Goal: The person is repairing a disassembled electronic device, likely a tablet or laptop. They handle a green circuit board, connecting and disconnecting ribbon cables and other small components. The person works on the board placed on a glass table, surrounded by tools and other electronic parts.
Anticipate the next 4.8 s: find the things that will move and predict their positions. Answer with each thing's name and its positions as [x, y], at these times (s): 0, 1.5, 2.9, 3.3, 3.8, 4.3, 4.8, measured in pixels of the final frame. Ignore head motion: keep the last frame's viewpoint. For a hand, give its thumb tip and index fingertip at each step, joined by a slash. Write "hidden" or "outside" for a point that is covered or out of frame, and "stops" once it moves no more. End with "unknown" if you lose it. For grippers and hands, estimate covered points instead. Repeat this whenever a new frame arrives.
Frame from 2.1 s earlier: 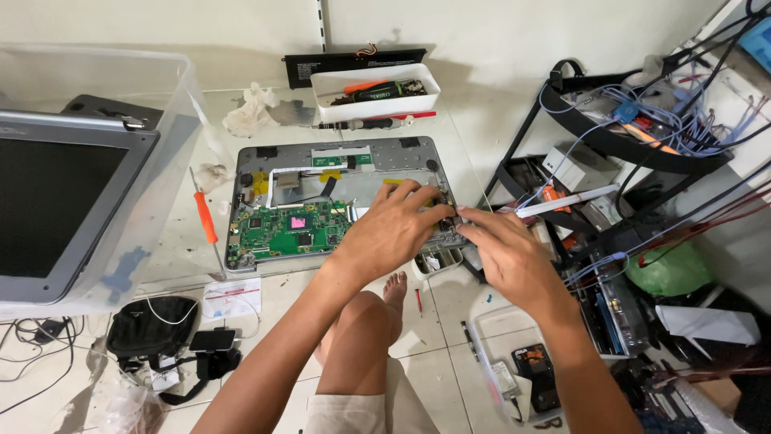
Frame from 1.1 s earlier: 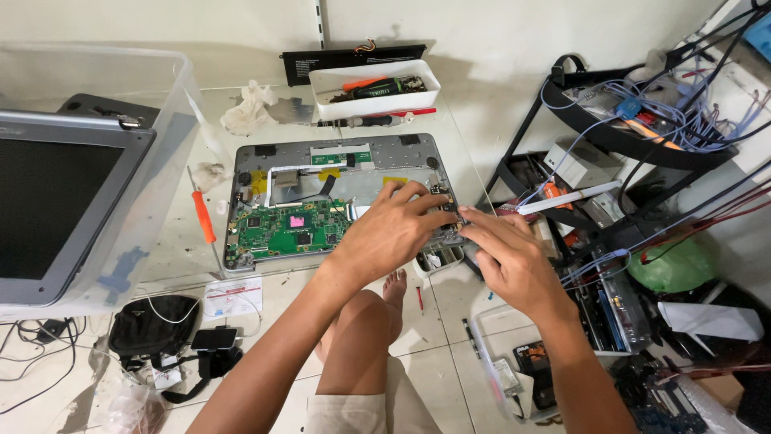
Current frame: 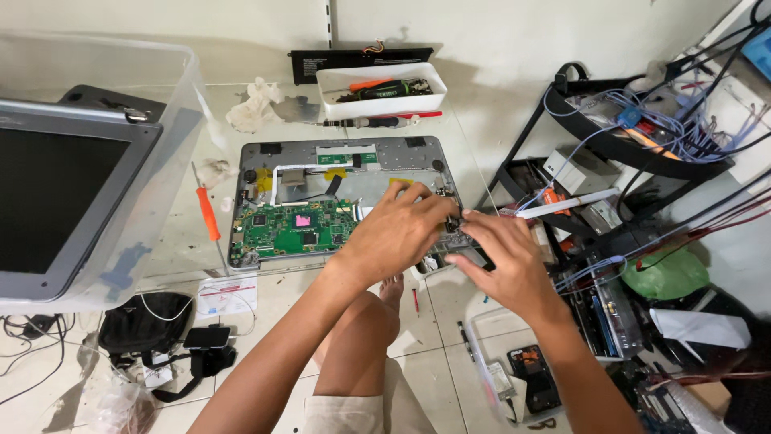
left hand: [434, 226]/[448, 218] [419, 226]/[451, 198] [236, 243]/[255, 227] [205, 228]/[238, 203] [176, 221]/[220, 200] [179, 223]/[217, 211] [185, 214]/[217, 208]
right hand: [449, 253]/[459, 228] [488, 239]/[465, 225] [362, 227]/[340, 237] [350, 221]/[334, 230] [268, 224]/[254, 233] [266, 239]/[252, 255] [270, 241]/[250, 256]

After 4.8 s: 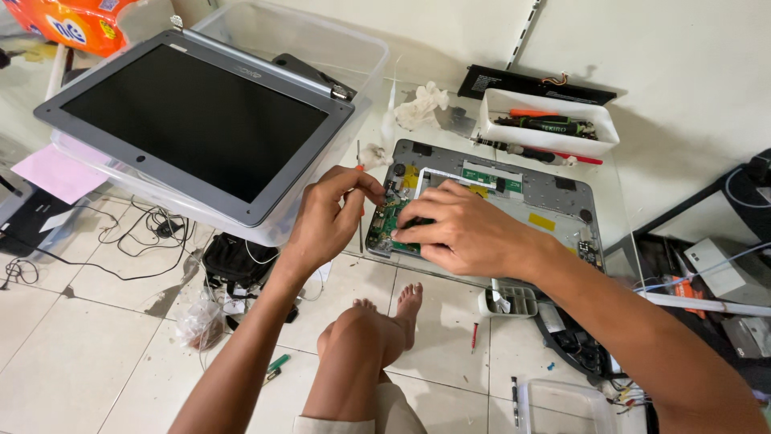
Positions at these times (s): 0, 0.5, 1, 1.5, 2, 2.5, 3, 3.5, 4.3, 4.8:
left hand: [359, 190]/[386, 194] [349, 216]/[372, 222] [350, 216]/[367, 224] [345, 220]/[367, 225] [357, 225]/[366, 226] [370, 228]/[365, 226] [370, 228]/[364, 225] [374, 229]/[363, 225] [373, 231]/[360, 225] [379, 230]/[382, 216]
right hand: [421, 238]/[398, 246] [415, 226]/[390, 229] [406, 230]/[379, 225] [408, 227]/[377, 224] [415, 228]/[379, 227] [416, 232]/[386, 231] [416, 237]/[394, 241] [415, 239]/[391, 244] [417, 240]/[388, 243] [428, 212]/[410, 222]

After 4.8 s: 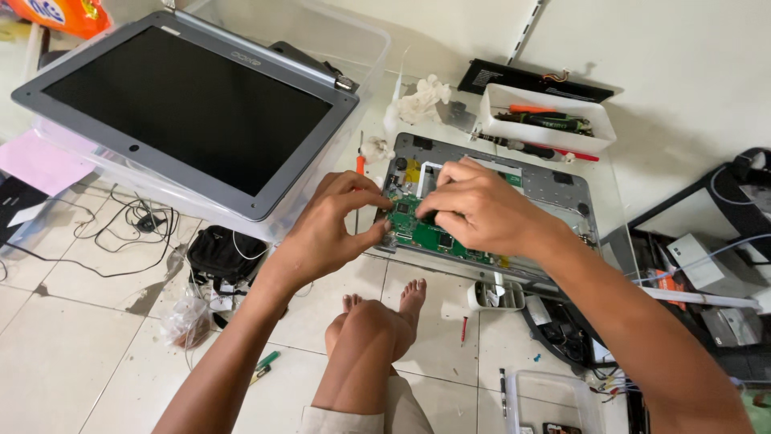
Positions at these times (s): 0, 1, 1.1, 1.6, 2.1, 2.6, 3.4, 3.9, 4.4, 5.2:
white flat ribbon cable: [435, 165] [422, 191] stops
left hand: [386, 225]/[389, 210] [392, 194]/[399, 201] [391, 198]/[397, 200] [386, 196]/[398, 200] [385, 196]/[398, 201] stops
right hand: [436, 207]/[418, 217] [408, 182]/[402, 174] [412, 185]/[408, 181] [411, 190]/[407, 187] [408, 186]/[407, 185] [406, 186]/[408, 184] [406, 188]/[412, 187] [405, 185]/[407, 187] [405, 186]/[408, 188] [407, 195]/[416, 192]

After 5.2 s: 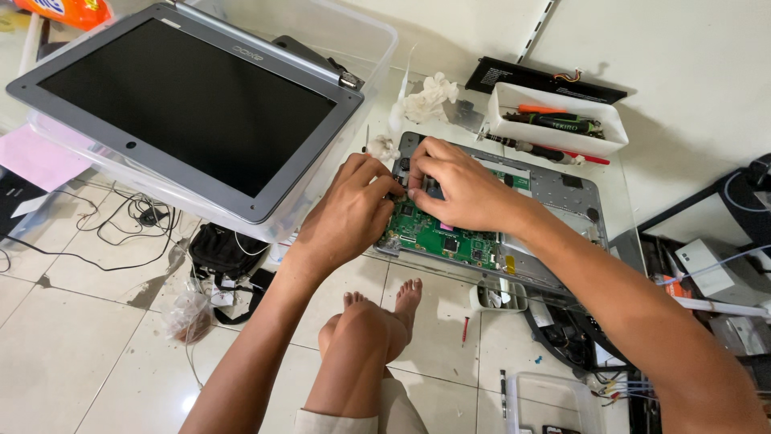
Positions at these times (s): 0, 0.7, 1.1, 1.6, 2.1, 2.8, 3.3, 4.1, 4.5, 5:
right hand: [411, 196]/[421, 193] [419, 176]/[419, 180] [412, 195]/[420, 194] [409, 196]/[421, 194] [413, 192]/[417, 194] stops

